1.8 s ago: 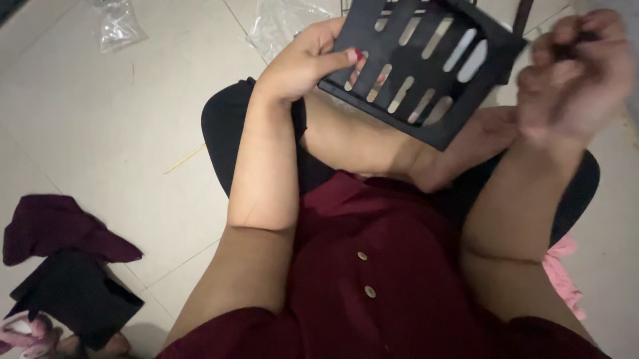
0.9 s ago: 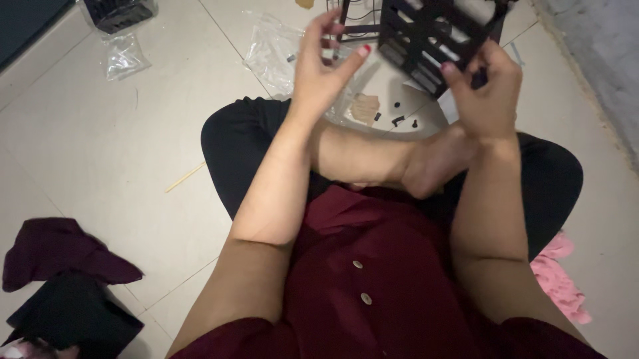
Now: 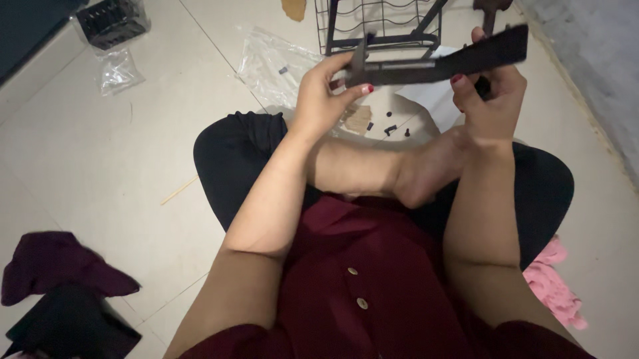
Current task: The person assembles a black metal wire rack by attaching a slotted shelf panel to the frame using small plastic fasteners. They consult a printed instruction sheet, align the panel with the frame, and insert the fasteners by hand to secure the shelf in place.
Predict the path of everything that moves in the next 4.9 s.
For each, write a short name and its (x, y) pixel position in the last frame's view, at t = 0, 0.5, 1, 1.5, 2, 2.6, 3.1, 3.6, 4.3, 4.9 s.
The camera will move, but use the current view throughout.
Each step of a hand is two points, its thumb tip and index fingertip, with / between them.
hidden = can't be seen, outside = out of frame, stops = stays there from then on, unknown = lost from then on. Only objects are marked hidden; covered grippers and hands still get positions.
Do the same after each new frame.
black slotted shelf panel: (434, 66) (402, 92) (407, 81) (409, 28) (410, 26) (411, 24) (413, 26) (410, 23) (398, 36) (404, 37)
small black plastic fastener: (483, 87) (480, 81) (477, 76) (474, 70) (458, 60) (471, 63) (470, 64) (466, 61) (477, 45) (479, 67)
left hand: (366, 91)/(358, 56) (344, 94)/(351, 58) (350, 76)/(348, 43) (353, 63)/(338, 29) (341, 50)/(327, 28) (344, 51)/(331, 33) (350, 49)/(327, 25) (351, 42)/(325, 25) (353, 46)/(334, 16) (356, 46)/(341, 10)
right hand: (456, 79)/(474, 45) (441, 98)/(436, 70) (459, 89)/(457, 57) (445, 44)/(465, 24) (430, 38)/(451, 34) (450, 32)/(464, 34) (448, 34)/(462, 33) (442, 32)/(453, 34) (491, 55)/(498, 20) (491, 64)/(496, 30)

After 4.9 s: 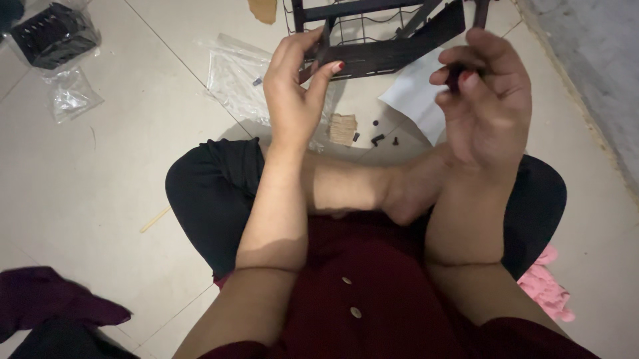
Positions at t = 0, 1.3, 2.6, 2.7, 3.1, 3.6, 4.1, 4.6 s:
black slotted shelf panel: (384, 52) (358, 55) (357, 51) (359, 50) (350, 53) (351, 56) (421, 57) (406, 80)
small black plastic fastener: (458, 78) (358, 11) outside outside (331, 12) (350, 5) (554, 60) (489, 75)
left hand: (339, 62)/(322, 28) (338, 62)/(320, 29) (334, 59)/(312, 27) (336, 62)/(314, 25) (336, 60)/(315, 28) (337, 61)/(317, 29) (352, 66)/(341, 32) (321, 49)/(348, 41)
right hand: (469, 75)/(472, 42) (375, 25)/(362, 1) (370, 10)/outside (374, 12)/outside (348, 17)/outside (375, 25)/(376, 1) (582, 56)/(564, 41) (510, 77)/(485, 58)

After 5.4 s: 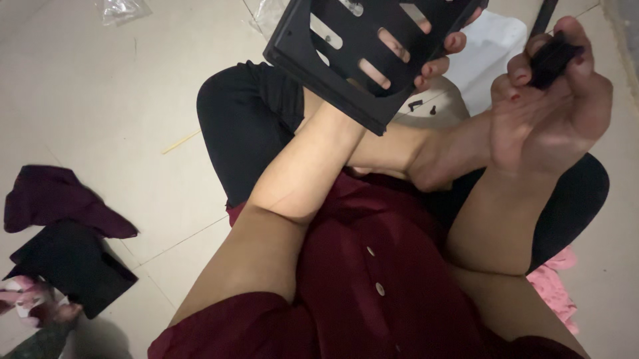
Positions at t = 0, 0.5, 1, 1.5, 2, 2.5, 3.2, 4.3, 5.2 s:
black slotted shelf panel: (369, 45) (379, 45) (421, 56) (455, 12) outside outside outside (465, 13) outside
small black plastic fastener: (552, 61) (552, 58) (534, 61) (518, 67) (508, 25) (516, 16) (506, 23) hidden (560, 72)
left hand: (413, 10)/(470, 13) (421, 18)/(465, 11) outside/(433, 9) (412, 5)/outside outside outside outside outside outside
right hand: (580, 73)/(559, 54) (578, 71)/(559, 50) (564, 70)/(548, 48) (491, 52)/(516, 21) (485, 3)/(504, 6) outside outside (478, 43)/(504, 32) (540, 36)/(566, 15)

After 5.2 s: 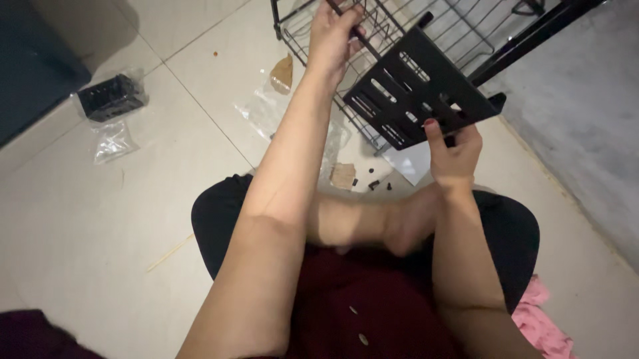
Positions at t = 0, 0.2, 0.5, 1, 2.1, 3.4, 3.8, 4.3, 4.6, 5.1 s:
black slotted shelf panel: (419, 88) (420, 81) (428, 68) (436, 62) (474, 81) (401, 41) (388, 41) (380, 48) (403, 69) (374, 99)
black metal wire rack: (409, 25) (376, 34) (325, 44) (324, 47) (333, 78) (317, 66) stops
small black plastic fastener: (450, 141) (455, 123) (470, 93) hidden hidden hidden hidden hidden hidden (464, 95)
left hand: (360, 8)/outside (342, 10)/(333, 6) (342, 44)/(330, 41) (266, 92)/(264, 89) (248, 38)/(238, 26) (289, 67)/(286, 60) (318, 79)/(313, 55) (311, 78)/(313, 66) (338, 121)/(290, 68) (346, 90)/(337, 82)
right hand: (429, 121)/(440, 108) (435, 106)/(438, 105) (447, 81)/(449, 76) (470, 79)/(456, 91) (535, 104)/(493, 115) (475, 19)/(474, 36) (469, 20)/(469, 37) (468, 22)/(464, 37) (475, 49)/(461, 52) (455, 104)/(451, 49)

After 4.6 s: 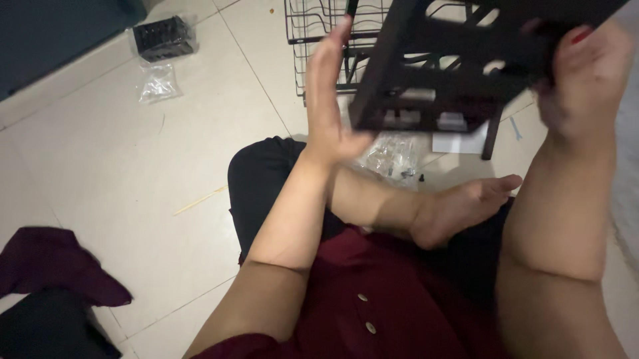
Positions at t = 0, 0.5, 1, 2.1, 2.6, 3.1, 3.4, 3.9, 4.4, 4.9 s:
black slotted shelf panel: (464, 60) (427, 93) (514, 79) (505, 57) (445, 33) (454, 35) (538, 37) (539, 53) (536, 50) (530, 52)
black metal wire rack: (349, 40) (349, 40) (349, 40) (349, 40) (349, 40) (349, 40) (349, 40) (378, 40) (386, 24) (370, 42)
left hand: (380, 113)/(336, 45) (395, 78)/(388, 68) unknown
right hand: (562, 46)/(540, 48) (525, 113)/(536, 44) (487, 103)/(501, 23) (519, 113)/(499, 93) (513, 35)/(526, 12) (534, 28)/(546, 15) (568, 65)/(545, 59) (536, 95)/(501, 102) (524, 101)/(491, 105) (518, 108)/(489, 105)

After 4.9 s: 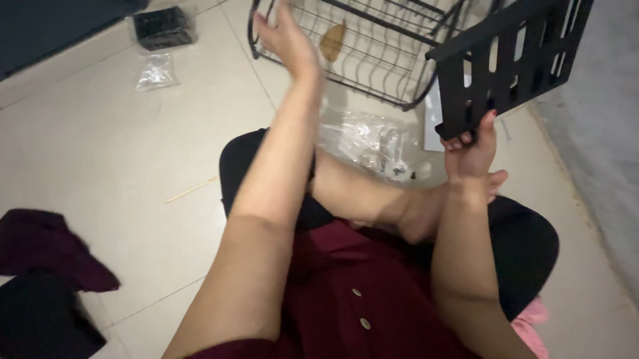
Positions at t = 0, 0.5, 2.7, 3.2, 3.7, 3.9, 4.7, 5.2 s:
black slotted shelf panel: (509, 62) (517, 53) (477, 134) (389, 132) (370, 117) (367, 120) (367, 97) (371, 96)
black metal wire rack: (359, 45) (369, 43) (360, 78) (397, 73) stops
left hand: outside/(268, 9) outside (423, 71)/(416, 56) (378, 121)/(385, 114) (335, 104)/(343, 98) (341, 108)/(349, 98) (342, 101)/(329, 75) (342, 90)/(335, 69)
right hand: (497, 114)/(471, 111) (501, 99)/(479, 110) (492, 164)/(501, 180) (392, 154)/(409, 139) (401, 141)/(411, 120) (389, 145)/(394, 128) (390, 125)/(400, 136) (395, 112)/(402, 113)

